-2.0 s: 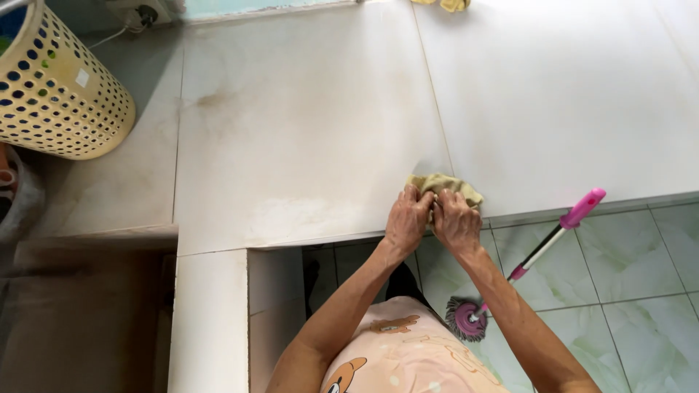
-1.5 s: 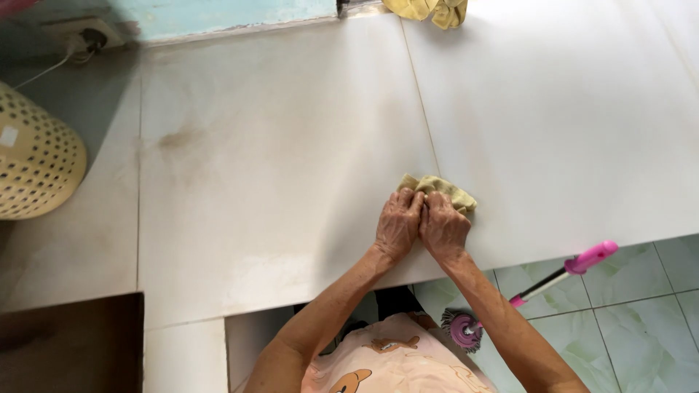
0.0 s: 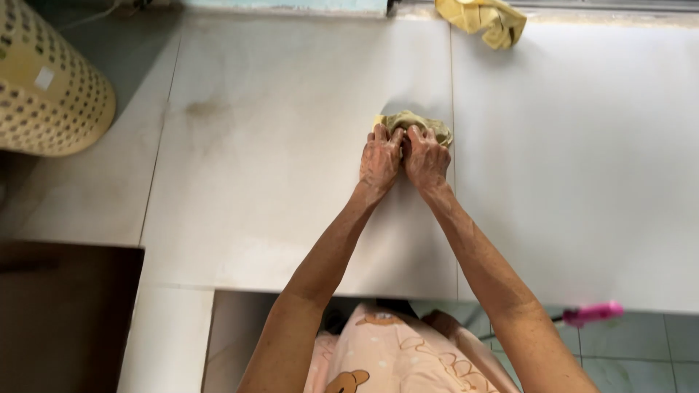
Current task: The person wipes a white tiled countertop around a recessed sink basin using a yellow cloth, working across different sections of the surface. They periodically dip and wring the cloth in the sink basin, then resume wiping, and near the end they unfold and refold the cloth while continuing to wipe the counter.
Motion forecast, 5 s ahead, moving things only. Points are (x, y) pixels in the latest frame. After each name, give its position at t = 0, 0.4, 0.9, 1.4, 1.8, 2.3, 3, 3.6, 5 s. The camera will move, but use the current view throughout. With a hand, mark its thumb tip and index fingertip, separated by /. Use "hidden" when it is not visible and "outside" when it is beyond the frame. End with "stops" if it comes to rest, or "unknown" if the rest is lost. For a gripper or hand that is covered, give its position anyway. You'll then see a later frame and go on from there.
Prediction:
yellow cleaning cloth: (413, 127) (404, 235) (408, 214) (391, 83) (385, 8) (386, 48) (370, 227) (363, 236) (348, 10)
left hand: (393, 148)/(400, 130) (386, 252)/(392, 236) (386, 234)/(392, 217) (373, 102)/(375, 83) (368, 35)/(370, 12) (369, 67)/(370, 51) (353, 239)/(356, 228) (345, 250)/(347, 235) (337, 29)/outside
right hand: (409, 137)/(412, 135) (397, 245)/(403, 243) (391, 224)/(399, 225) (379, 92)/(384, 89) (378, 11)/(380, 11) (390, 57)/(386, 48) (364, 241)/(369, 230) (350, 248)/(357, 239) (342, 18)/(350, 15)

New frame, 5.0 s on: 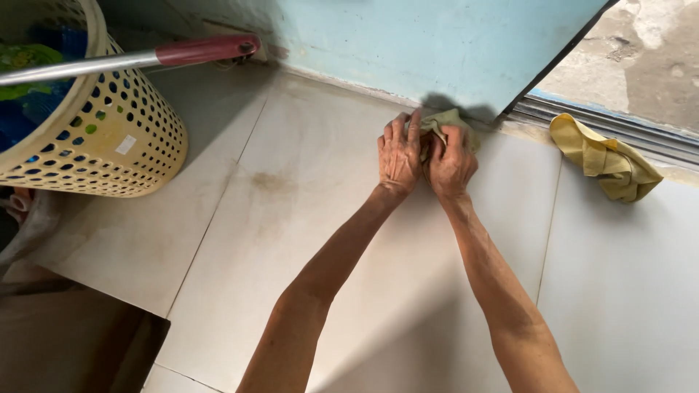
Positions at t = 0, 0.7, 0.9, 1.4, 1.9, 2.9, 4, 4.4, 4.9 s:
yellow cleaning cloth: (441, 129) (375, 107) (317, 104) (308, 82) (447, 109) (424, 211) (342, 264) outside (314, 364)
left hand: (423, 141)/(418, 110) (359, 125)/(361, 108) (317, 116)/(318, 97) (307, 101)/(304, 83) (443, 135)/(444, 112) (405, 221)/(411, 205) (312, 276)/(318, 269) outside (292, 317)/(285, 297)
right hand: (432, 134)/(442, 134) (367, 111)/(371, 112) (319, 85)/(318, 84) (316, 90)/(311, 77) (453, 125)/(451, 116) (430, 218)/(432, 209) (348, 297)/(348, 291) outside (347, 362)/(348, 346)

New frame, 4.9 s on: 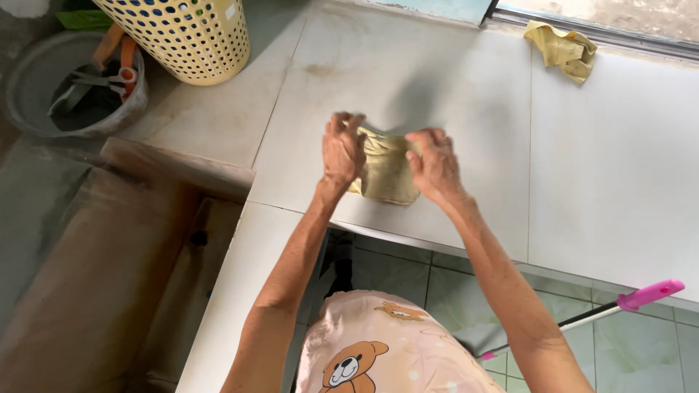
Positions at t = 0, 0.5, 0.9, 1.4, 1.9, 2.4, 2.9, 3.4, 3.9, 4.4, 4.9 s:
yellow cleaning cloth: (386, 167) (382, 167) (377, 163) (372, 117) (369, 58) (361, 22) (363, 26) (354, 60) (360, 135) (365, 230) (386, 189)
left hand: (364, 136)/(359, 115) (361, 156)/(353, 135) (366, 147)/(362, 135) (365, 103)/(363, 92) (367, 41)/(363, 32) (374, 26)/(369, 6) (372, 37)/(367, 20) (367, 67)/(366, 59) (366, 139)/(364, 131) (364, 222)/(361, 214) (358, 184)/(355, 181)
right hand: (413, 154)/(414, 136) (380, 174)/(387, 147) (374, 165)/(377, 141) (372, 109)/(373, 95) (373, 39)/(370, 34) (381, 22)/(379, 8) (375, 34)/(371, 20) (372, 70)/(373, 60) (369, 142)/(373, 136) (374, 219)/(375, 213) (412, 196)/(396, 199)

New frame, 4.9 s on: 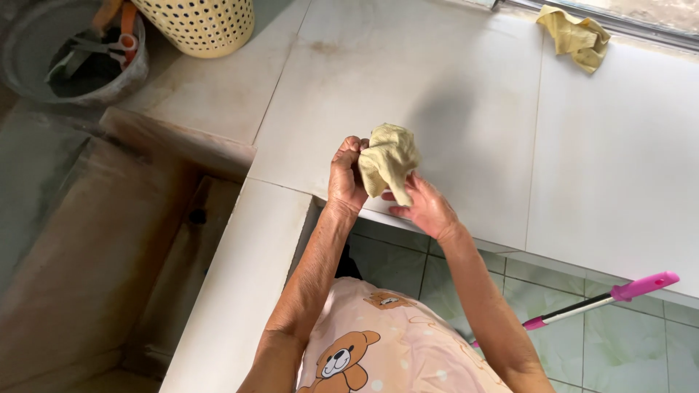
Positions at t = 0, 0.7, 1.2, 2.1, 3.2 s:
yellow cleaning cloth: (389, 162) (394, 172) (405, 166) (377, 161) (403, 150)
left hand: (360, 155)/(358, 151) (394, 162)/(391, 156) (326, 122)/(337, 129) (305, 105)/(299, 103) (382, 151)/(387, 134)
right hand: (415, 171)/(399, 174) (398, 167)/(390, 160) (469, 137)/(454, 134) (467, 171)/(477, 155) (416, 167)/(418, 154)

